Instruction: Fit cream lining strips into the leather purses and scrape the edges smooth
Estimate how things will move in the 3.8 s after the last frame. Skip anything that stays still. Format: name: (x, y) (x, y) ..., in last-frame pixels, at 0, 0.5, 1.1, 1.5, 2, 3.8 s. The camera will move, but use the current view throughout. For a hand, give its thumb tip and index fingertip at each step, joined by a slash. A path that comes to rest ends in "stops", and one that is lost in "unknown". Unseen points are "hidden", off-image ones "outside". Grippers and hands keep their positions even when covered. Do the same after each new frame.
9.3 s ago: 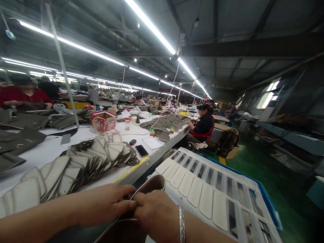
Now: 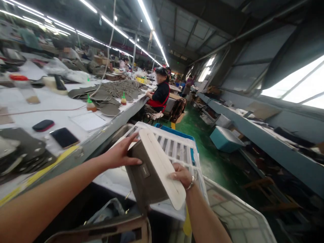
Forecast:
brown leather purse: (104, 232) (104, 232) outside outside outside (88, 239)
cream lining strip with gray flap: (161, 167) (117, 188) (102, 233) outside outside outside
left hand: (139, 160)/(139, 139) (101, 197)/(92, 193) outside outside/(42, 242) outside/(54, 235) outside
right hand: (170, 175)/(166, 175) (122, 235)/(135, 181) outside/(123, 213) outside/(101, 238) outside outside/(145, 226)

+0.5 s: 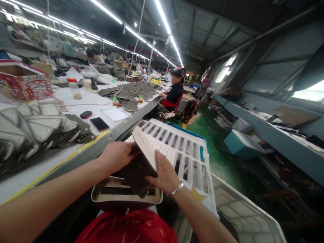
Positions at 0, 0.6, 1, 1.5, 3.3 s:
brown leather purse: (127, 192) (124, 199) (125, 202) (125, 205) (117, 195)
cream lining strip with gray flap: (146, 151) (135, 178) (126, 187) (123, 191) (133, 187)
left hand: (139, 151)/(131, 152) (105, 181)/(110, 179) (100, 186)/(100, 179) (98, 189)/(106, 176) (132, 210)/(151, 195)
right hand: (148, 179)/(157, 150) (151, 191)/(148, 169) (142, 197)/(134, 180) (143, 200)/(132, 188) (159, 200)/(159, 190)

